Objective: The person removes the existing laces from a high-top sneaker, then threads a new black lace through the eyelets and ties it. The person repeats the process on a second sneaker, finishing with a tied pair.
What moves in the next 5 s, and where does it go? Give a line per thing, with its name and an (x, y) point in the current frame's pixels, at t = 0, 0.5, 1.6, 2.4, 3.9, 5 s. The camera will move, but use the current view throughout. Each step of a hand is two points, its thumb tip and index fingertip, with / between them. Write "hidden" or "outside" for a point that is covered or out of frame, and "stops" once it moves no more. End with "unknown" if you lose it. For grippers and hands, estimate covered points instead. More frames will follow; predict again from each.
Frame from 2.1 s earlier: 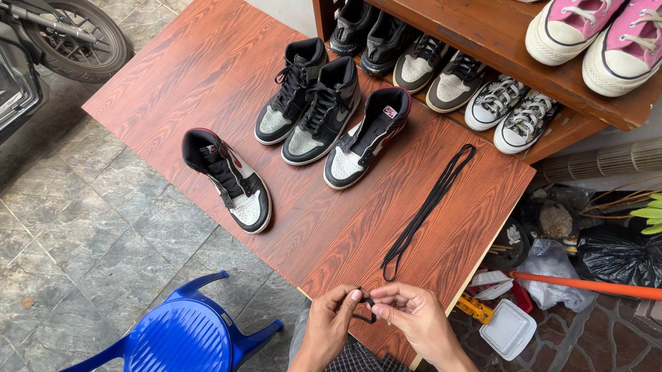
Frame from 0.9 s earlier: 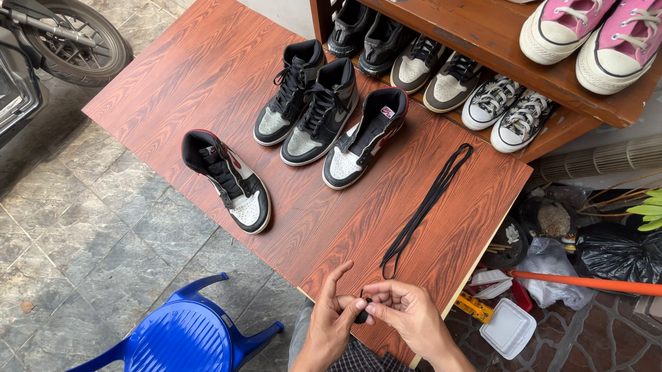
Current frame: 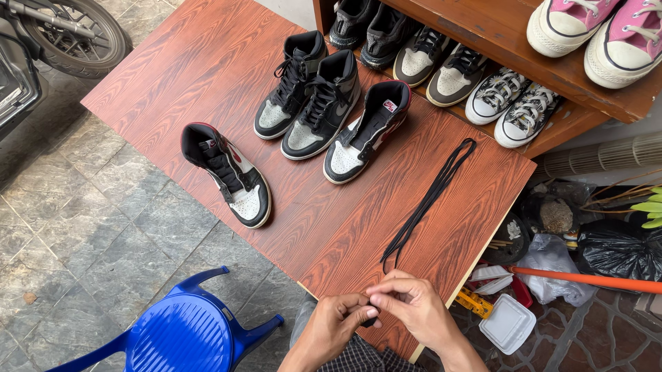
loose black shoelace: (370, 312) (318, 286) (445, 236) (433, 216) (439, 212) (439, 212)
red, white and black sneaker: (228, 176) (228, 176) (228, 176) (228, 176) (377, 193) (411, 164)
red, white and black sneaker: (366, 132) (366, 132) (366, 132) (366, 132) (362, 129) (369, 147)
left hand: (370, 311)/(373, 316) (309, 262)/(317, 263) (397, 302)/(394, 315) (384, 296)/(378, 304) (333, 163)/(328, 148) (349, 177)/(332, 162)
right hand: (375, 296)/(368, 286) (346, 305)/(337, 301) (489, 169)/(490, 169) (474, 143)/(478, 138) (362, 228)/(376, 216) (366, 196)/(418, 189)

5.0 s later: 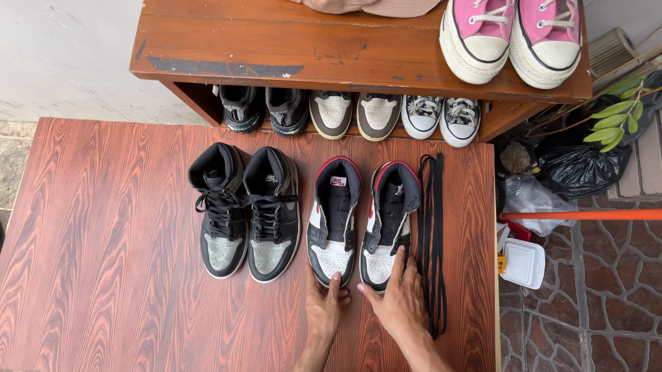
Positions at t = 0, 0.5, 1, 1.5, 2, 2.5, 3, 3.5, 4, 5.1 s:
black and grey sneaker: (272, 214) (272, 214) (272, 214) (272, 214) (272, 214) (261, 217) (271, 297) (272, 322) (273, 343) outside
black and grey sneaker: (221, 210) (221, 210) (221, 210) (209, 219) (210, 221) (208, 215) (207, 214) (205, 215) (206, 215) (215, 216)
black sneaker lace: (268, 214) (268, 214) (268, 214) (268, 214) (268, 214) (268, 214) (271, 300) (270, 327) (272, 349) outside
left hand: (338, 273)/(308, 259) (334, 274)/(301, 260) (223, 284)/(213, 281) (219, 261)/(207, 251) (219, 266)/(213, 256) (219, 259)/(210, 251) (215, 259)/(209, 251) (210, 261)/(205, 250) (209, 258)/(191, 246) outside
right hand: (364, 279)/(408, 243) (361, 286)/(403, 242) (358, 314)/(379, 276) (269, 328)/(281, 302) (262, 296)/(273, 281) (271, 267)/(294, 265) (294, 338)/(313, 331) (300, 359)/(323, 345) (325, 361)/(333, 346) outside/(234, 357)

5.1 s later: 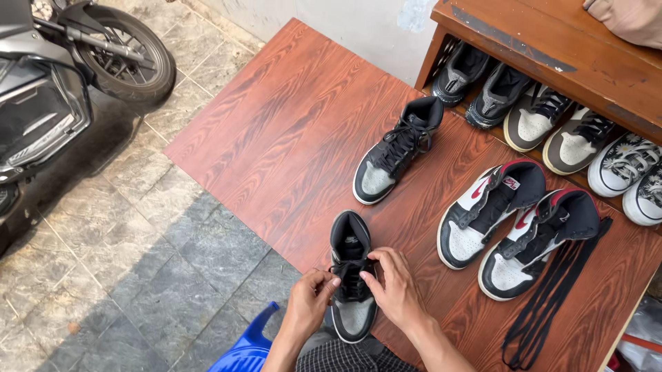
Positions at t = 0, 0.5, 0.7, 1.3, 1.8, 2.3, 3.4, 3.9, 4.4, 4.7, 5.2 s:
black and grey sneaker: (352, 277) (336, 276) (337, 281) (337, 278) (341, 276) (338, 278) (338, 277) (340, 274) stops
black sneaker lace: (352, 275) (335, 275) (336, 279) (338, 271) (338, 269) (340, 270) (330, 276) (333, 272) stops
left hand: (337, 279)/(335, 280) (333, 272)/(331, 271) (334, 274)/(332, 272) (331, 267)/(328, 267) (332, 265)/(329, 265) (337, 268)/(331, 266) (333, 266)/(326, 266) (327, 268)/(320, 270) (326, 269)/(319, 272) (326, 265)/(320, 268) (328, 267)/(323, 267)
right hand: (365, 272)/(373, 258) (367, 277)/(371, 263) (368, 270)/(373, 257) (389, 247)/(384, 239) (372, 263)/(373, 257) (379, 260)/(376, 247) (356, 268)/(363, 265) (367, 270)/(376, 272) (377, 264)/(385, 275) (380, 262)/(377, 261) (371, 266)/(374, 266)

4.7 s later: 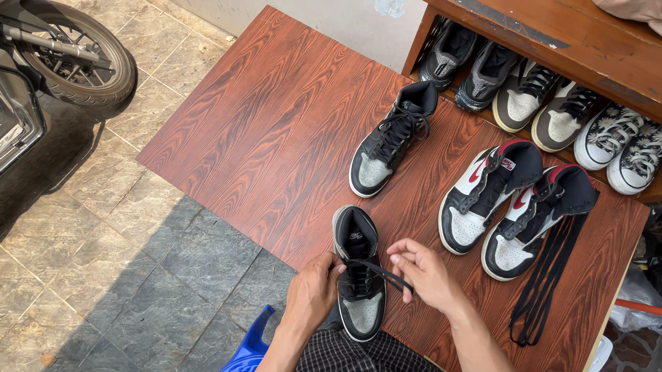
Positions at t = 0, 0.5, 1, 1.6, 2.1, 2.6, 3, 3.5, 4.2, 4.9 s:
black and grey sneaker: (359, 273) (360, 273) (360, 274) (360, 274) (358, 271) (358, 273) (356, 272) (358, 271) (375, 269) (412, 270)
black sneaker lace: (365, 272) (361, 273) (365, 266) (360, 279) (359, 273) (353, 271) (351, 270) (357, 271) (385, 272) (436, 274)
left hand: (342, 265)/(336, 269) (344, 267)/(339, 267) (310, 296)/(310, 297) (347, 297)/(331, 288) (331, 259)/(318, 254) (337, 250)/(338, 255) (338, 250)/(338, 251) (338, 250)/(339, 252) (358, 247)/(358, 252) (395, 232)/(388, 237)
right hand: (395, 257)/(390, 256) (384, 261)/(386, 261) (444, 258)/(441, 261) (387, 287)/(393, 281) (373, 273)/(370, 260) (347, 261)/(344, 260) (350, 259)/(355, 262) (354, 271)/(351, 273) (412, 300)/(416, 317) (475, 317)/(473, 332)

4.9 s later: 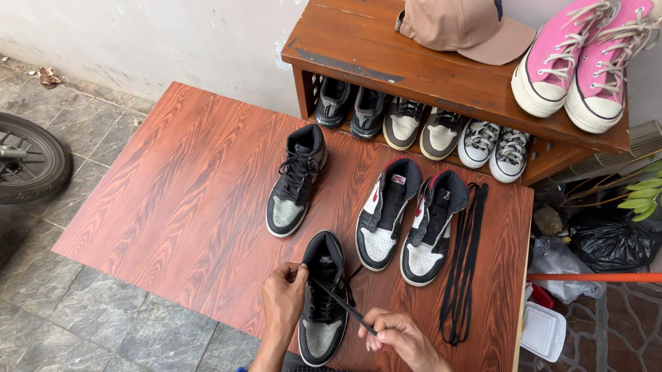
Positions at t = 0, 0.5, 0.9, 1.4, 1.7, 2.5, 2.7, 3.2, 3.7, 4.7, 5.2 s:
black sneaker lace: (331, 299) (328, 306) (328, 306) (329, 295) (331, 295) (336, 310) (335, 305) (331, 304) (330, 304) (316, 307) (319, 310)
left hand: (302, 265)/(301, 269) (297, 283)/(298, 289) (320, 288)/(317, 274) (331, 286)/(327, 280) (326, 289)/(320, 281) (332, 287)/(326, 286) (324, 290)/(316, 284) (318, 301)/(314, 295) (326, 290)/(322, 286) (297, 351)/(293, 359) (307, 300)/(299, 307)
right hand: (381, 330)/(384, 346) (369, 315)/(367, 310) (331, 278)/(337, 275) (339, 276)/(337, 276) (341, 273)/(345, 272) (337, 278)/(343, 279) (337, 276)/(344, 276) (337, 277)/(344, 278) (338, 277)/(344, 278) (338, 274)/(344, 276) (327, 294)/(337, 288)

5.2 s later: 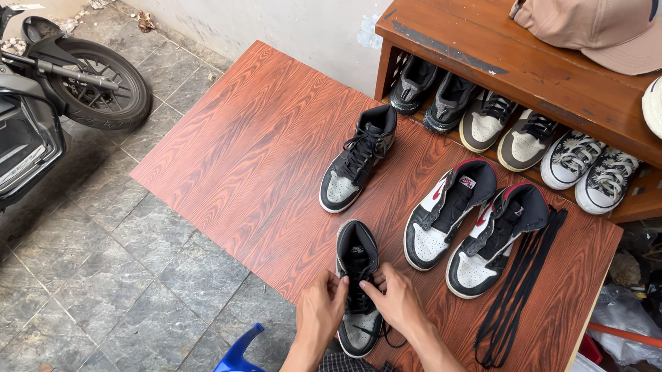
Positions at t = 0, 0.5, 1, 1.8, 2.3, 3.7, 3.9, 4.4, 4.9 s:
left hand: (347, 280)/(337, 286) (347, 274)/(343, 277) (345, 275)/(343, 274) (342, 275)/(337, 279) (339, 279)/(332, 271) (319, 287)/(311, 270) (335, 276)/(331, 271) (298, 300)/(289, 299) (347, 310)/(341, 303)
right hand: (366, 281)/(376, 278) (365, 291)/(367, 290) (366, 273)/(368, 276) (380, 273)/(381, 277) (378, 279)/(381, 275) (386, 282)/(392, 271) (377, 275)/(381, 275) (388, 298)/(394, 291) (356, 320)/(363, 317)

